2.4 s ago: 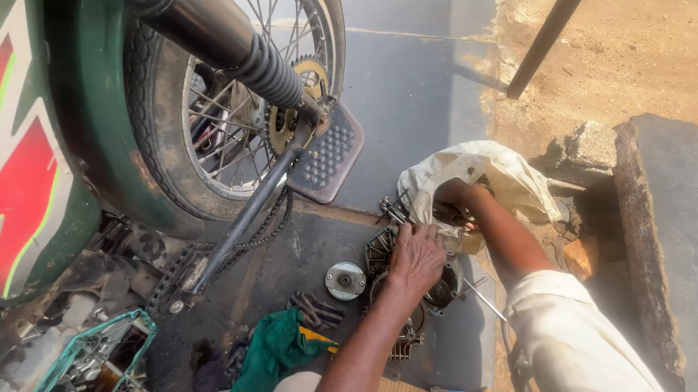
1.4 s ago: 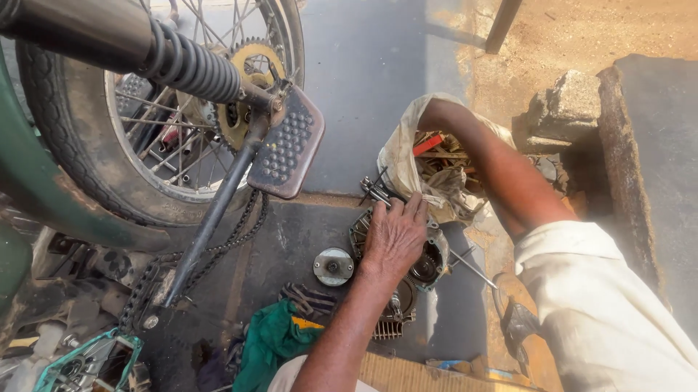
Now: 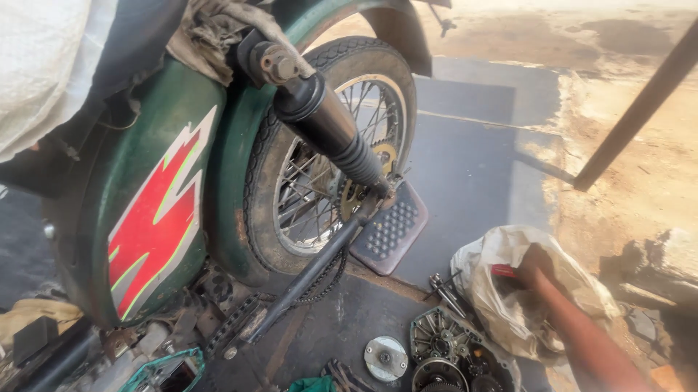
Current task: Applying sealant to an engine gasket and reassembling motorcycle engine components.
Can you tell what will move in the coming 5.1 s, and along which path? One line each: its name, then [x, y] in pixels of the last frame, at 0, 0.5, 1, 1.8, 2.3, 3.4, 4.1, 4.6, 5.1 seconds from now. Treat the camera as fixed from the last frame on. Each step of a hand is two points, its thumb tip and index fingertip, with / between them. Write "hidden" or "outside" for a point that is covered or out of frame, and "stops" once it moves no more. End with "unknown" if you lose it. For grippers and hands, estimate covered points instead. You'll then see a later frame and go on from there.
white plastic tool sack: [526, 289] [492, 301] [492, 301] hidden hidden hidden hidden hidden hidden

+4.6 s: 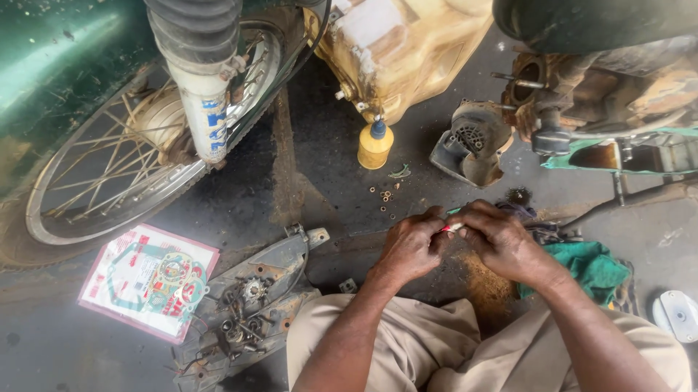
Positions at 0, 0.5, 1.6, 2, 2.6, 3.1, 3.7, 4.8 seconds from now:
small red and white sealant tube: [448, 229] [432, 227] [406, 207] [413, 217] [409, 215] [402, 212] stops
small ring gasket with bolt tabs: hidden hidden [382, 224] [372, 216] [354, 204] stops
green cloth rag: [580, 271] [580, 271] [580, 271] [580, 271] [580, 271] [580, 271] [594, 267] [517, 250]
left hand: [447, 233]/[447, 224] [428, 235]/[428, 233] [385, 202]/[387, 195] [358, 187]/[358, 178] [329, 208]/[371, 188] [426, 233]/[432, 202] [476, 255]/[527, 250] [443, 285]/[475, 264]
right hand: [458, 233]/[453, 215] [442, 225]/[440, 218] [410, 212]/[408, 203] [413, 217]/[414, 212] [399, 196]/[394, 190] [442, 268]/[434, 228] [671, 272]/[659, 253] [524, 227]/[512, 218]

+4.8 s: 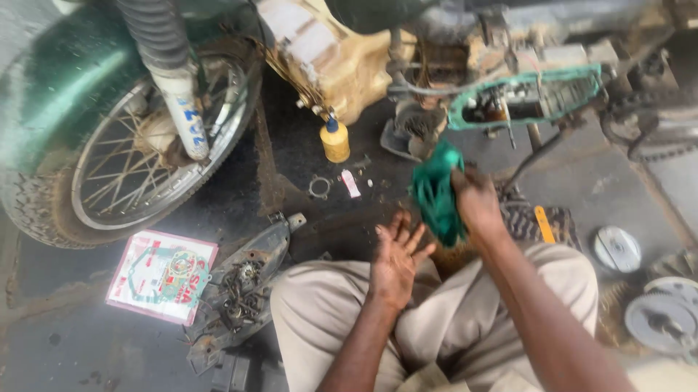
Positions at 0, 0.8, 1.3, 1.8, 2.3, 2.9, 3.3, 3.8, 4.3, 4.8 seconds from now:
green cloth rag: [438, 192] [457, 183] [443, 185] [407, 201] [396, 204] [383, 189] [663, 97] hidden hidden hidden
left hand: [388, 230]/[418, 215] [354, 216]/[413, 192] [370, 213]/[431, 197] [427, 232]/[431, 218] [386, 197]/[409, 187] [380, 199]/[419, 198] [393, 207]/[408, 194] [320, 187]/[314, 179] [331, 192]/[312, 183] [328, 193]/[306, 179]
right hand: [446, 176]/[439, 172] [473, 166]/[452, 172] [455, 166]/[450, 174] [430, 177]/[417, 190] [393, 260]/[400, 217] [418, 252]/[392, 224] [667, 103]/outside unknown

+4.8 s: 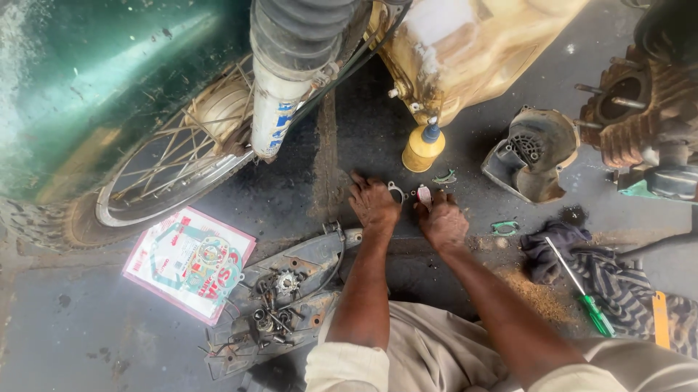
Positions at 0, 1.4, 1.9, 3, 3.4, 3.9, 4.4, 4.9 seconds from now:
small red and white sealant tube: [424, 197] [501, 234] [496, 229] [514, 220] [518, 216] [528, 216] [516, 225] [517, 234]
small ring gasket with bolt tabs: [395, 195] [500, 212] [499, 211] [511, 216] [511, 215] [495, 215] [504, 214] [494, 225]
left hand: [393, 204]/[370, 181] [493, 230]/[494, 226] [490, 228]/[490, 223] [481, 227]/[481, 209] [480, 226]/[481, 210] [467, 213]/[464, 199] [467, 219]/[463, 204] [475, 228]/[477, 208]
right hand: [419, 205]/[433, 195] [492, 232]/[485, 225] [488, 229]/[483, 226] [498, 226]/[493, 227] [502, 221]/[499, 226] [510, 223]/[507, 218] [502, 220]/[494, 220] [509, 223]/[497, 219]

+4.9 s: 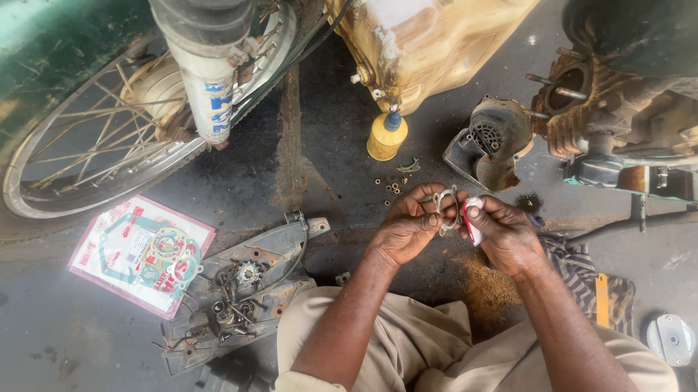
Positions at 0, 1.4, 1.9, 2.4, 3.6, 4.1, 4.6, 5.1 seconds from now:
small red and white sealant tube: [472, 219] [462, 213] [463, 207] [458, 205] [459, 204] [456, 207] [458, 216] [483, 217]
small ring gasket with bolt tabs: [447, 209] [430, 197] [438, 208] [429, 190] [437, 193] [437, 190] [434, 188] [440, 192]
left hand: [437, 215]/[441, 196] [424, 202]/[427, 173] [440, 219]/[426, 211] [427, 200]/[425, 168] [435, 204]/[420, 162] [437, 203]/[418, 160] [430, 198]/[417, 160] [436, 209]/[426, 156]
right hand: [471, 210]/[460, 207] [462, 201]/[452, 200] [461, 200]/[452, 195] [456, 200]/[450, 190] [470, 208]/[464, 196] [469, 215]/[460, 203] [462, 221]/[462, 217] [480, 204]/[470, 205]

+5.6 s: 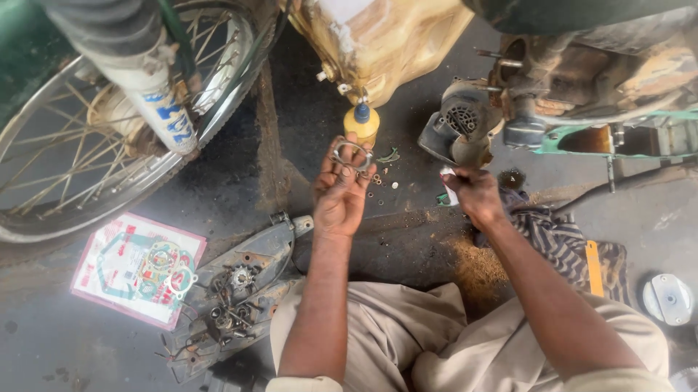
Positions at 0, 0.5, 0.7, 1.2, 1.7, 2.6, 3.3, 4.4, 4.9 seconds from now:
small red and white sealant tube: [449, 184] [417, 187] [420, 187] [440, 196] [446, 212] [458, 245] [432, 235] [454, 255] [464, 257]
small ring gasket with bolt tabs: [352, 156] [330, 156] [342, 162] [380, 188] [398, 225] [421, 225] [416, 213] [444, 222] [457, 237]
tiny white tube cap: [395, 185] [395, 185] [395, 185] [424, 193] [431, 207] [444, 236] hidden hidden hidden
left hand: [356, 171]/[349, 139] [329, 169]/[318, 137] [334, 167]/[329, 142] [373, 187]/[374, 179] [397, 211]/[402, 212] [433, 237]/[429, 232] [425, 233]/[421, 229] [444, 249]/[445, 232] [445, 248]/[446, 241]
right hand: [444, 175]/[443, 173] [414, 182]/[415, 182] [416, 191]/[420, 184] [429, 191]/[433, 192] unknown

